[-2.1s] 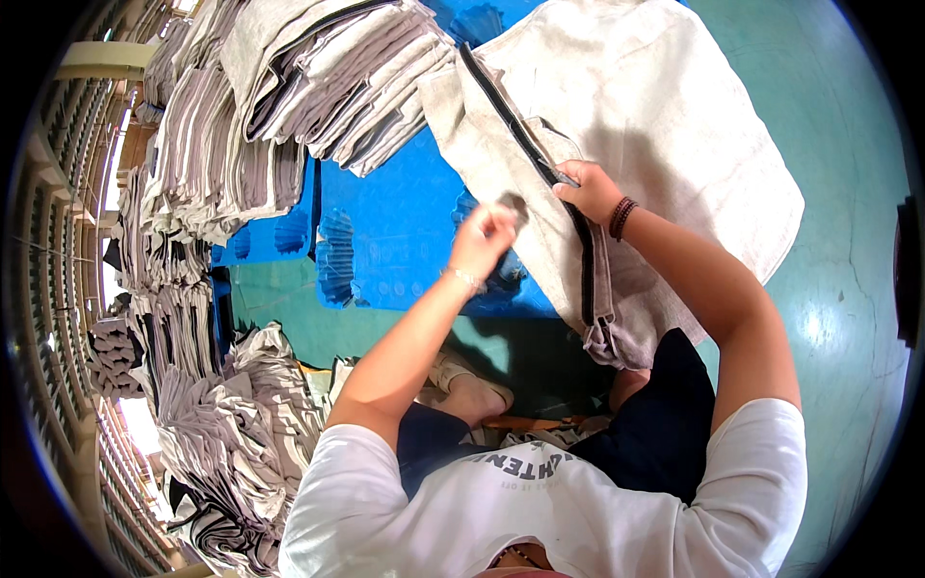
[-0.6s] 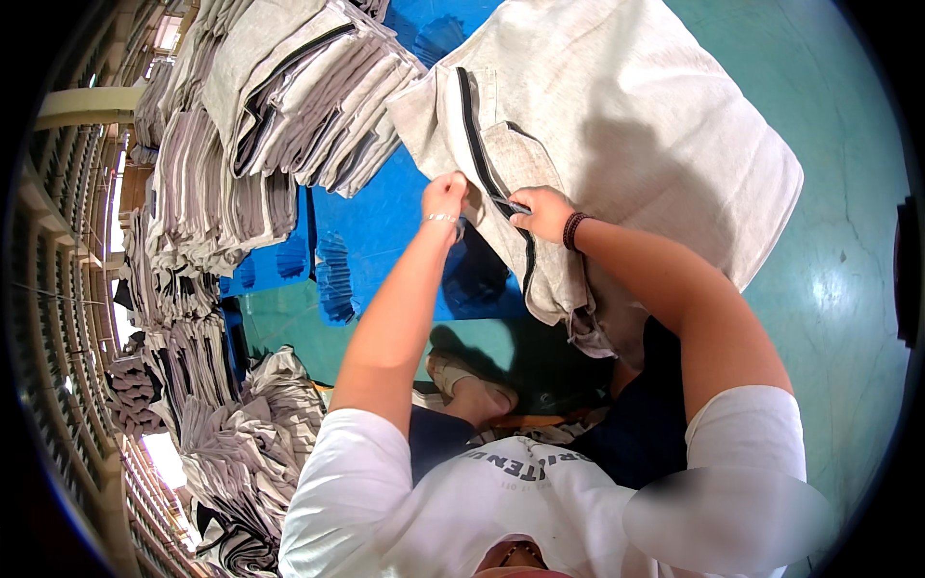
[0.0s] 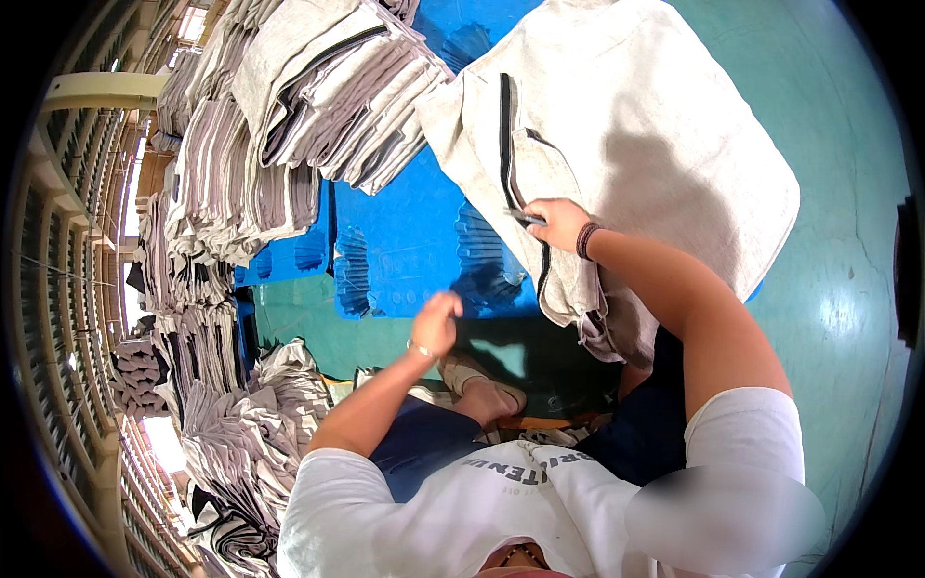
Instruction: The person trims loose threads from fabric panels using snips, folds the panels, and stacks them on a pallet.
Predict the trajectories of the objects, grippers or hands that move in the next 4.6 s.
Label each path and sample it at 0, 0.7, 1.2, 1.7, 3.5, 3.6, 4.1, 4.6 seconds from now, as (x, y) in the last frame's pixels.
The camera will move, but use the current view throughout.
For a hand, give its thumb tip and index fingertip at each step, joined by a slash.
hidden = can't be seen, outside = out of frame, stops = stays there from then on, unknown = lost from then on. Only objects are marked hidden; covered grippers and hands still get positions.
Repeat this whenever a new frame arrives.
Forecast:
beige fabric cover with black zipper: (619, 171) (621, 172) (610, 173) (612, 166) (603, 188) (603, 188) (602, 185) (610, 190)
small metal thread snips: (526, 218) (522, 247) (517, 250) (599, 190) (585, 253) (585, 254) (529, 203) (500, 189)
left hand: (445, 319)/(455, 312) (519, 142)/(508, 110) (442, 148)/(405, 130) (551, 228)/(551, 198) (474, 185)/(469, 183) (467, 187)/(462, 189) (456, 185)/(456, 186) (484, 180)/(483, 179)
right hand: (531, 229)/(527, 216) (539, 257)/(522, 244) (530, 255)/(520, 238) (588, 191)/(580, 186) (586, 259)/(581, 254) (587, 260)/(583, 255) (542, 218)/(534, 195) (525, 195)/(509, 184)

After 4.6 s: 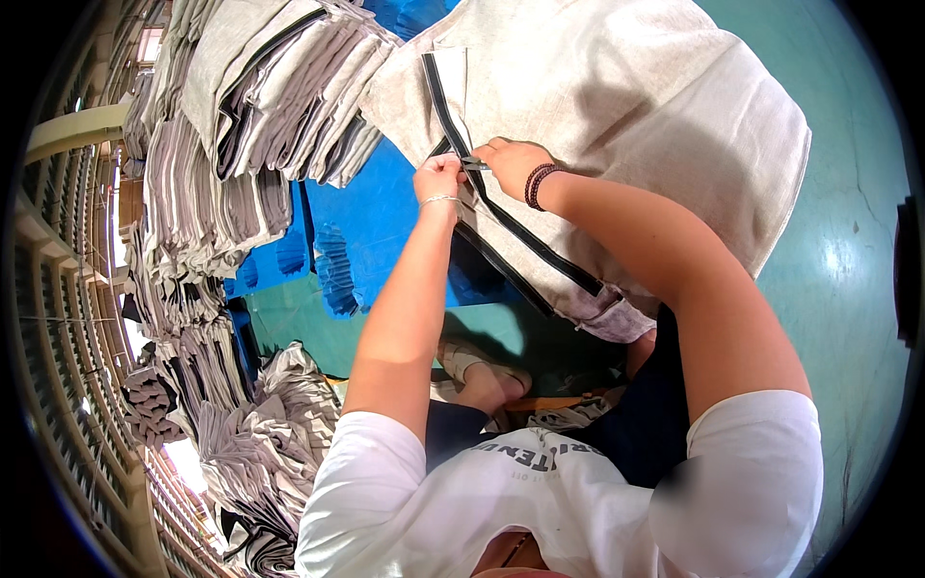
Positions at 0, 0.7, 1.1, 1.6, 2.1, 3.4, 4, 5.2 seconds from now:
beige fabric cover with black zipper: (596, 152) (598, 153) (607, 156) (589, 143) (586, 139) (599, 111) (569, 121) (573, 125)
small metal thread snips: (474, 163) (459, 161) (462, 163) (493, 142) (497, 144) (458, 84) (453, 190) (474, 194)
left hand: (457, 156)/(456, 154) (445, 165)/(444, 167) (452, 165)/(449, 166) (510, 302)/(507, 311) (470, 281)/(482, 277) (431, 105)/(439, 104) (474, 203)/(470, 195) (474, 212)/(478, 211)
right hand: (502, 167)/(483, 156) (492, 160)/(465, 150) (482, 166)/(470, 157) (500, 154)/(493, 138) (504, 157)/(498, 141) (473, 95)/(455, 74) (476, 187)/(459, 178) (498, 186)/(483, 179)

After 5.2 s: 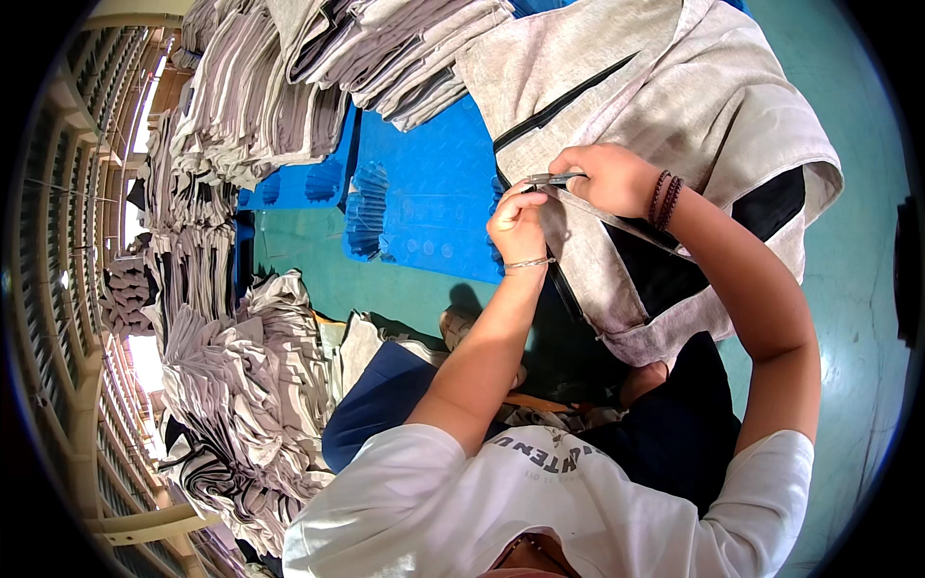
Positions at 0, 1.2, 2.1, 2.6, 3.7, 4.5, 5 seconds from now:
beige fabric cover with black zipper: (658, 152) (653, 184) (655, 175) (662, 197) (660, 195) outside hidden
small metal thread snips: (549, 181) (586, 131) (706, 234) (697, 362) (764, 347) hidden hidden
left hand: (537, 197)/(541, 198) (502, 164)/(500, 152) (561, 204)/(562, 203) (477, 97)/(475, 90) (585, 337)/(606, 339) outside (215, 90)/(271, 54)
right hand: (576, 181)/(561, 170) (598, 148)/(591, 124) (718, 241)/(716, 229) (697, 378)/(678, 361) (758, 335)/(747, 327) unknown

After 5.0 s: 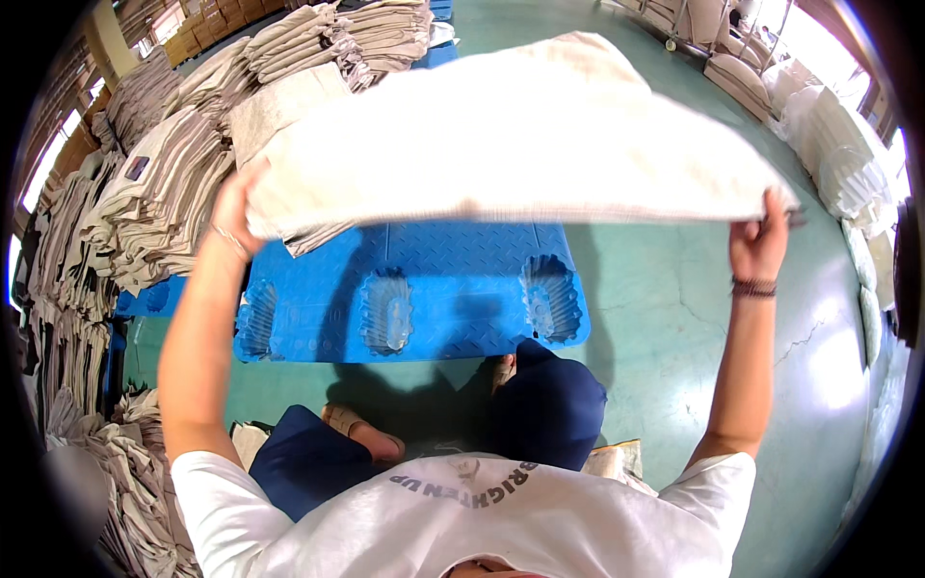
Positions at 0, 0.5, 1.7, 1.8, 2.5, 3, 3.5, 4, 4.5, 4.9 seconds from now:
beige fabric cover with black zipper: (506, 144) (471, 301) (471, 268) (470, 268) (426, 316) (437, 325) (430, 329) (424, 287) stops
small metal thread snips: (792, 217) (672, 350) (571, 261) (526, 261) (516, 271) (510, 278) (489, 282) (503, 294) stops
left hand: (262, 158)/(286, 156) (344, 386)/(352, 391) (363, 299)/(372, 312) (356, 297)/(366, 297) (381, 306)/(368, 289) (457, 403)/(449, 391) (379, 358)/(367, 359) (382, 313)/(358, 319) (384, 302)/(377, 292) (378, 332)/(359, 335)
right hand: (769, 194)/(764, 190) (654, 344)/(652, 347) (579, 259)/(575, 254) (535, 254)/(525, 251) (505, 280)/(501, 270) (492, 288)/(512, 272) (482, 297)/(494, 285) (491, 300)/(507, 300) (495, 288)/(504, 290) (491, 293)/(502, 307)

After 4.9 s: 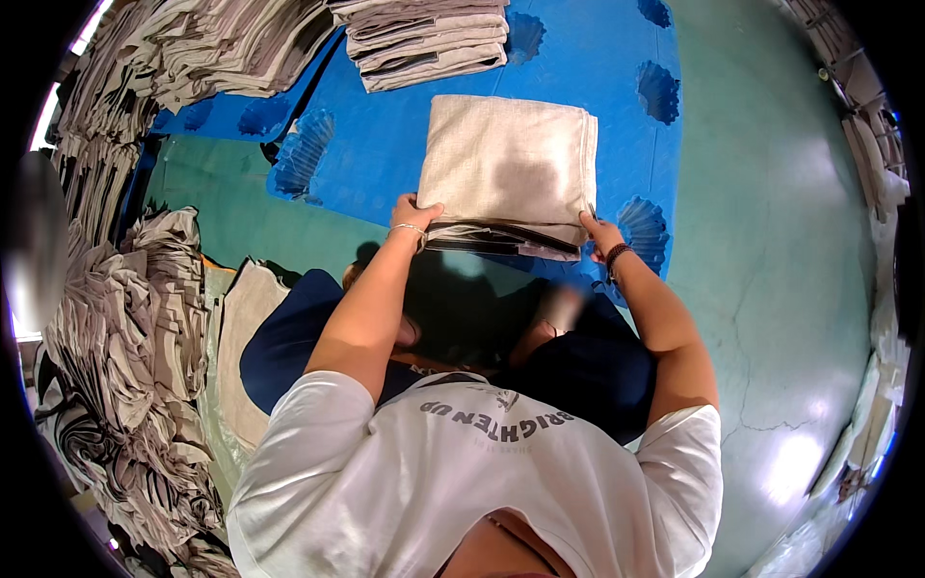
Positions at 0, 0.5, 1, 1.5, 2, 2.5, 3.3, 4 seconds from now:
beige fabric cover with black zipper: (509, 173) (511, 178) (524, 194) (477, 44) outside outside stops
small metal thread snips: (591, 215) (597, 223) (644, 181) (760, 62) outside (588, 55) (635, 220) (640, 223)
beige fabric cover with black zipper: (249, 335) (249, 335) (249, 335) (249, 335) (249, 335) (249, 335) (249, 335) (214, 427)
left hand: (440, 205)/(416, 200) (437, 221)/(439, 231) (450, 231)/(451, 233) (250, 66)/(293, 43) outside (255, 264)/(265, 265) (382, 358)/(374, 348) (341, 362)/(343, 364)
right hand: (580, 213)/(581, 231) (581, 217)/(576, 233) (611, 232)/(609, 236) (718, 47)/(694, 20) outside (630, 226)/(630, 228) stops

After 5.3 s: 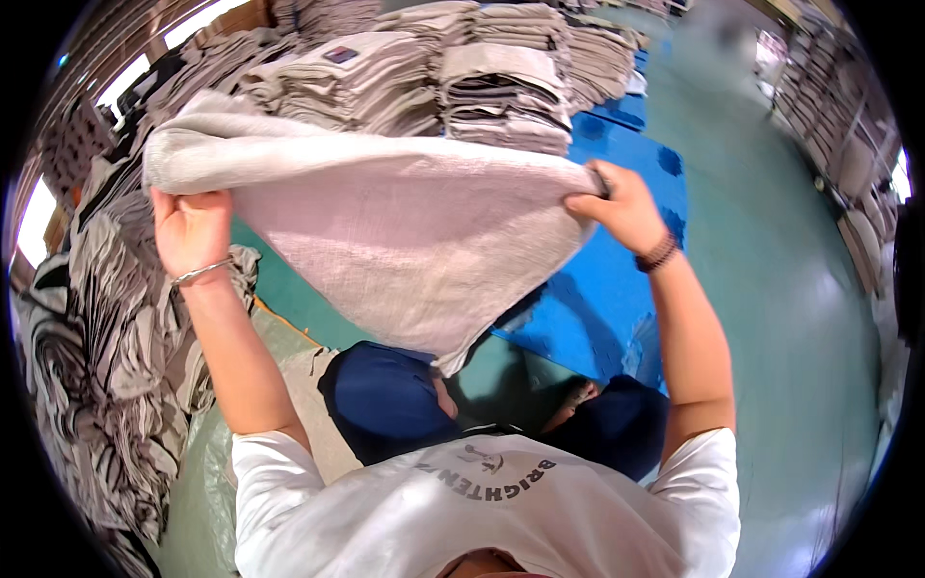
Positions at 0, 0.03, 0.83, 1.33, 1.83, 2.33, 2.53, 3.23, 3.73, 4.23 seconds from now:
small metal thread snips: (600, 184) (626, 195) (761, 373) (690, 388) (617, 317) (598, 331) (613, 315) (632, 315) (631, 320) (616, 330)
beige fabric cover with black zipper: (390, 224) (409, 224) (654, 269) (613, 285) (615, 251) (613, 258) (613, 248) (614, 260) (615, 271) (611, 281)
left hand: (152, 176)/(166, 143) (155, 170)/(171, 136) (619, 180)/(620, 184) (515, 320)/(511, 318) (575, 333)/(587, 337) (581, 343)/(594, 349) (593, 329)/(605, 332) (545, 368)/(539, 367) (575, 390)/(579, 392) (553, 372)/(551, 380)
right hand: (564, 203)/(570, 183) (593, 214)/(599, 195) (759, 365)/(753, 373) (682, 381)/(676, 383) (613, 324)/(605, 327) (596, 336)/(590, 331) (606, 324)/(598, 321) (621, 322)/(614, 326) (623, 325)/(609, 330) (612, 330)/(599, 339)

